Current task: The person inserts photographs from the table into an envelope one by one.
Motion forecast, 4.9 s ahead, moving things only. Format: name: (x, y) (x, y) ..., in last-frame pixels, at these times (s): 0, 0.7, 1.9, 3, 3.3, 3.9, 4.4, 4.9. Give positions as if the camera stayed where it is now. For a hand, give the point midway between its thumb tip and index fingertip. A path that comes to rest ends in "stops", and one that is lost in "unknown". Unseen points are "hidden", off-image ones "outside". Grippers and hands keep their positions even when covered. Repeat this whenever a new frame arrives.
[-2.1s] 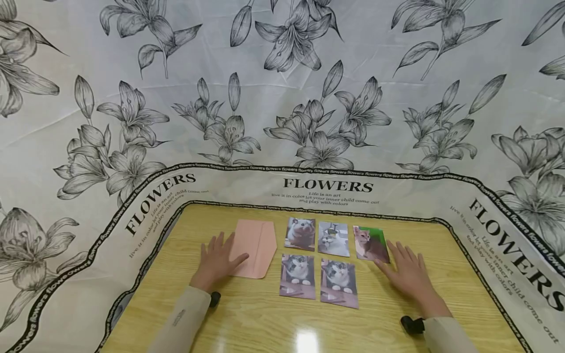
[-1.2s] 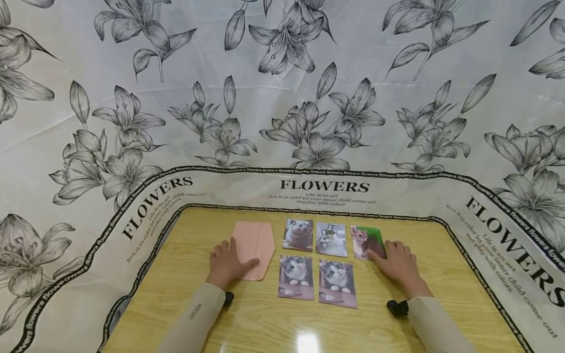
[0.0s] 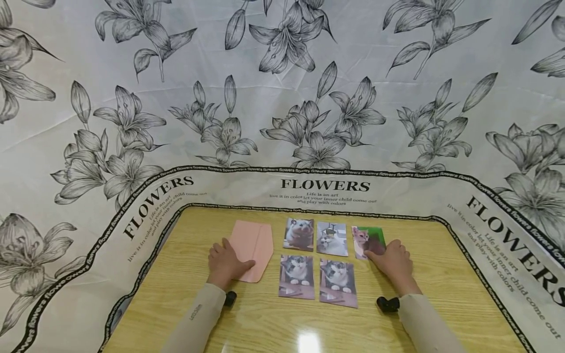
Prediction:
pink envelope: (250, 250) (251, 248) (266, 246) stops
cat photo with green background: (369, 243) (370, 246) (336, 233) (298, 233) (294, 234) (286, 235) (283, 235) (280, 235)
left hand: (248, 249) (250, 247) (265, 245) stops
right hand: (387, 251) (395, 248) (359, 237) (320, 236) (316, 236) (306, 236) (301, 237) (293, 238)

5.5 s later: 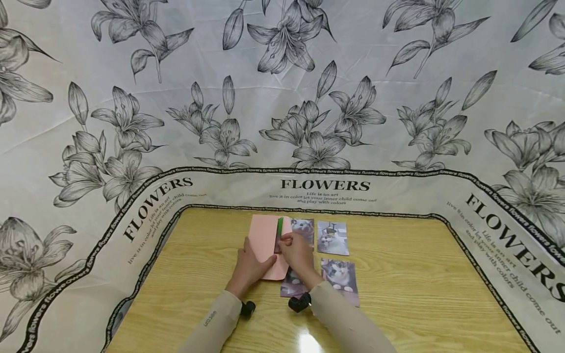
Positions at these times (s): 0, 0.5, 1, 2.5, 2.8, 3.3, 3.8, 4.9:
right hand: (288, 239) (286, 239) (295, 239) (351, 243) (349, 245) (348, 246) (349, 247) (357, 241)

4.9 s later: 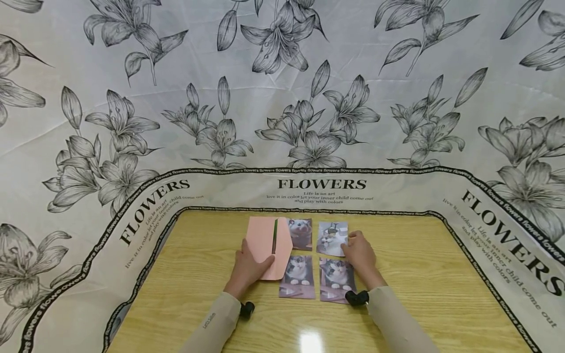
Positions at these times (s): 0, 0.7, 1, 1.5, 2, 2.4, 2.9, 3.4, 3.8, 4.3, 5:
pale blue photo of a white cat: (333, 239) (325, 229) (314, 229) (298, 232) (290, 234) (288, 236) (285, 236) (281, 235) (279, 235) stops
right hand: (355, 239) (347, 230) (336, 231) (320, 233) (312, 235) (309, 236) (305, 236) (299, 236) (295, 235) (290, 236) (285, 235)

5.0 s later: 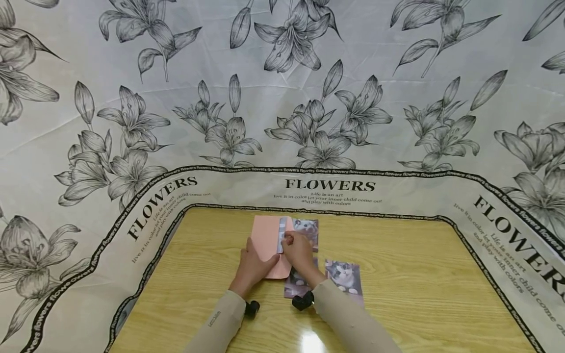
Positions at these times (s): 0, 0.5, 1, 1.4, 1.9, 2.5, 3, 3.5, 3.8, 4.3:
right hand: (292, 236) (289, 236) (298, 233) (313, 233) (326, 235) (323, 240) (320, 242) (320, 242) (320, 241) (325, 235)

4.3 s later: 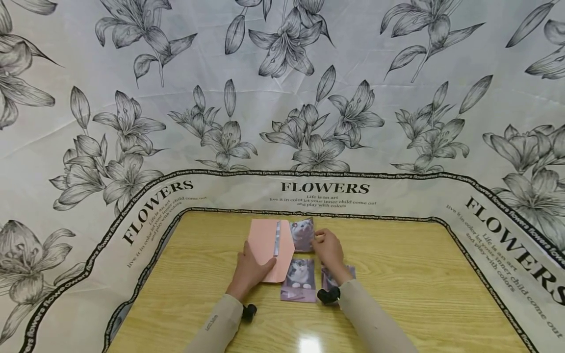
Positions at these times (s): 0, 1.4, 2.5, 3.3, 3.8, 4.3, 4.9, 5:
purple-toned kitten close-up photo: (302, 235) (300, 231) (288, 237) (283, 237) (281, 237) stops
right hand: (321, 237) (321, 234) (310, 241) (301, 239) (297, 239) (294, 241) (289, 241) (289, 240)

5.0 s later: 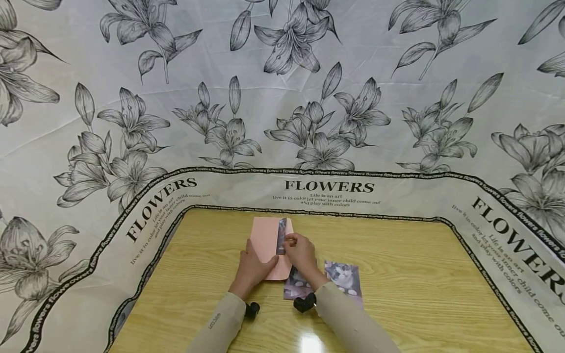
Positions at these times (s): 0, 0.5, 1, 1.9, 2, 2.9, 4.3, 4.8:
right hand: (293, 239) (291, 241) (289, 240) (317, 248) (321, 250) (360, 279) (362, 292) (364, 285)

